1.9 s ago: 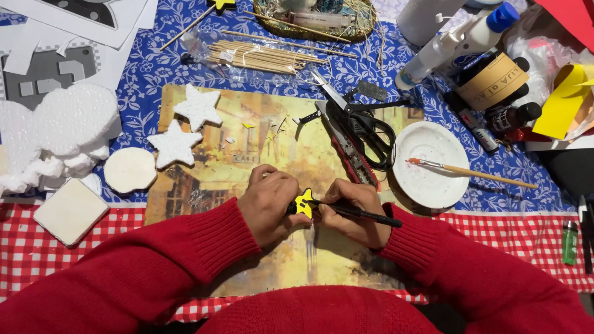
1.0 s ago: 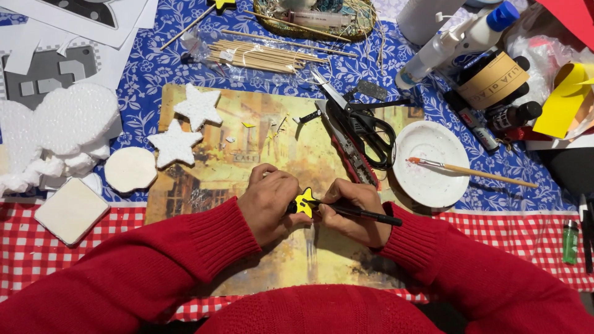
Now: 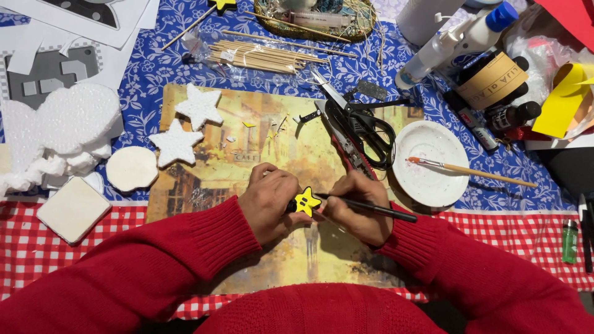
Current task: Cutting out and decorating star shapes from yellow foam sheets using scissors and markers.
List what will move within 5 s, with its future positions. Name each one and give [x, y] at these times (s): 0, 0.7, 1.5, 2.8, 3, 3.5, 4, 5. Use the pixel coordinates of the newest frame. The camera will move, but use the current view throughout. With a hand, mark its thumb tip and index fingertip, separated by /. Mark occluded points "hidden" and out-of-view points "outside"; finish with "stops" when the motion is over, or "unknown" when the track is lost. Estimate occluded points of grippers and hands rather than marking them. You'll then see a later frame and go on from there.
black marker pen: [367, 207] [379, 202] [370, 221] [369, 193] [366, 182] [358, 181] [354, 181] [353, 179]
black marker cap: hidden [264, 201] [256, 199] [275, 197] [306, 262] [311, 251] [311, 247] [311, 244]
black-edged foam star on a skewer: [305, 202] [294, 174] [305, 161] [303, 185] stops
yellow star cutout with drawn eyes: [306, 201] [295, 173] [306, 160] [303, 184] stops
left hand: [311, 224]/[296, 198] [309, 214]/[279, 175] [292, 177]/[268, 184] [298, 191]/[290, 186] [318, 246]/[313, 236] [308, 240]/[310, 224] stops
right hand: [332, 202]/[336, 199] [338, 191]/[343, 182] [337, 207]/[346, 198] [336, 187]/[331, 173] [327, 187]/[323, 178] [321, 191]/[322, 184] stops

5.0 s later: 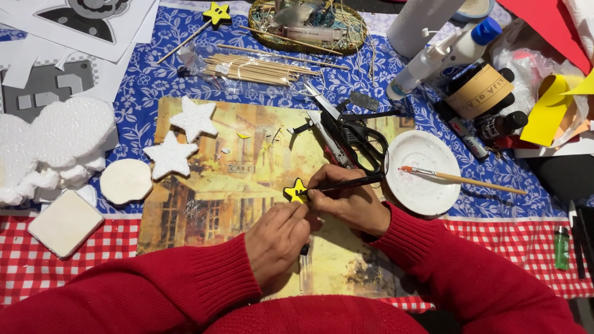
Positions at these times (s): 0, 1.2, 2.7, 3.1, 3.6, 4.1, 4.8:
black marker pen: [345, 185] [363, 169] [358, 271] [387, 272] [352, 185] [350, 176] [345, 181]
black marker cap: [304, 249] [304, 247] [295, 251] [297, 261] [296, 240] [295, 244] [296, 246]
left hand: [300, 240]/[303, 226] [293, 236]/[303, 216] [303, 246]/[316, 240] [311, 250]/[294, 261] [293, 226]/[301, 194] [304, 232]/[300, 201] [304, 233]/[301, 201]
right hand: [312, 195]/[312, 188] [331, 174]/[332, 171] [332, 272]/[330, 263] [354, 274]/[350, 268] [327, 186]/[321, 183] [320, 189]/[317, 183] [316, 195]/[314, 190]

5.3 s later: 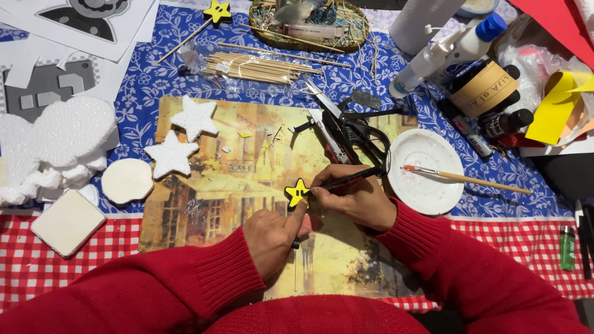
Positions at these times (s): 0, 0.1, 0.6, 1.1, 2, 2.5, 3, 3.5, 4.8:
black marker pen: [344, 180] [344, 180] [344, 179] [344, 179] [344, 179] [366, 163] [385, 232] [361, 259] [350, 209]
black marker cap: [295, 244] [295, 244] [295, 244] [295, 243] [296, 243] [291, 238] [272, 209] [295, 242] [331, 186]
black-edged foam star on a skewer: [297, 194] [297, 194] [297, 194] [297, 194] [297, 194] [297, 194] [304, 195] [308, 197] [314, 181]
yellow star cutout with drawn eyes: [297, 193] [297, 193] [297, 193] [297, 193] [297, 193] [297, 193] [304, 194] [308, 196] [314, 180]
left hand: [305, 232]/[301, 201] [305, 231]/[302, 200] [303, 230]/[300, 200] [303, 231]/[300, 200] [305, 232]/[300, 201] [295, 234]/[302, 201] [299, 208]/[277, 218] [317, 231]/[319, 231] [306, 222]/[306, 221]
right hand: [316, 193]/[314, 190] [315, 193]/[313, 190] [316, 193]/[315, 189] [316, 192]/[315, 188] [315, 193]/[312, 189] [332, 170]/[331, 171] [360, 217]/[350, 200] [328, 252]/[328, 239] [333, 205]/[343, 194]

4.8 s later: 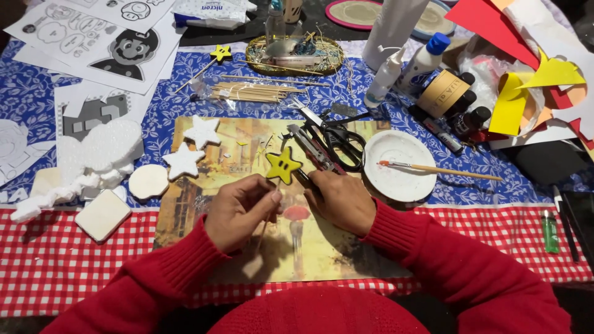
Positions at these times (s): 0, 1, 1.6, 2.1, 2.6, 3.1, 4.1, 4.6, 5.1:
black-edged foam star on a skewer: [282, 166] [306, 186] [306, 187] [302, 189] [300, 197] [302, 198] [301, 201] stops
yellow star cutout with drawn eyes: [282, 165] [307, 185] [307, 186] [306, 190] [306, 200] [306, 200] [307, 202] stops
left hand: [276, 198]/[278, 200] [299, 212]/[298, 216] [294, 186]/[300, 175] [293, 195]/[302, 172] [294, 208]/[308, 178] [296, 210]/[309, 181] [298, 212]/[309, 186] [295, 210]/[307, 187] [294, 214]/[304, 199]
right hand: [307, 193]/[315, 184] [319, 193]/[325, 178] [321, 191]/[320, 181] [317, 193]/[318, 182] [317, 200]/[320, 185] [313, 203]/[317, 193] [316, 200]/[317, 190] [315, 204]/[321, 198] [316, 203]/[318, 196]

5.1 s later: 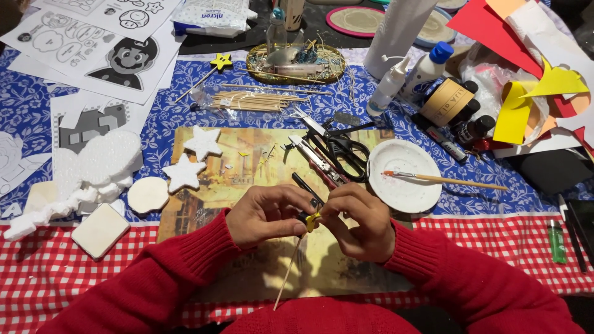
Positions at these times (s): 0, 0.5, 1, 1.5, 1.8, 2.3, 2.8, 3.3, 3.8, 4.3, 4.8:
black-edged foam star on a skewer: [305, 219] [306, 215] [298, 195] [292, 194] [271, 178] [252, 174] stops
yellow star cutout with drawn eyes: [314, 219] [318, 235] [333, 212] [510, 116] [491, 161] [361, 205] [332, 238] [327, 245] [326, 245] [296, 228] [243, 202]
left hand: [301, 228]/[311, 212] [293, 220]/[301, 205] [286, 190]/[295, 177] [280, 188]/[291, 177] [264, 174]/[271, 168] [263, 180]/[268, 167] [313, 270]/[315, 257] [307, 257]/[307, 234] [309, 254]/[306, 240] [281, 237]/[273, 226] [228, 215]/[221, 200]
right hand: [323, 216]/[326, 210] [324, 235]/[336, 235] [345, 217]/[349, 210] [543, 117]/[519, 128] [517, 162]/[513, 175] [372, 212]/[384, 205] [346, 247]/[349, 262] [344, 255]/[350, 265] [344, 253]/[341, 262] [462, 216]/[462, 213] outside

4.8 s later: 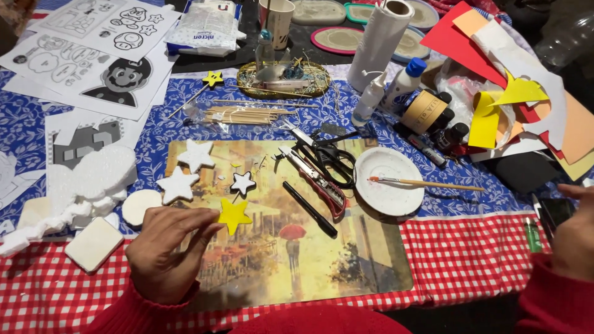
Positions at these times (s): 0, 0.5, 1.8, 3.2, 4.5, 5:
yellow star cutout with drawn eyes: [233, 214] [245, 205] [245, 210] [278, 232] [273, 236] [271, 231]
pointed yellow foam scrap: [520, 91] [520, 91] [562, 38] [273, 254] stops
left hand: [218, 227]/[212, 213] [231, 217]/[227, 202] [233, 221]/[228, 207] [268, 236]/[266, 230] [258, 234]/[260, 229] [257, 227]/[257, 225]
right hand: [593, 197]/[591, 196] [538, 115]/[585, 70] [570, 62]/[582, 45] [310, 197]/[308, 183] [301, 208]/[301, 201] [305, 206]/[309, 210]

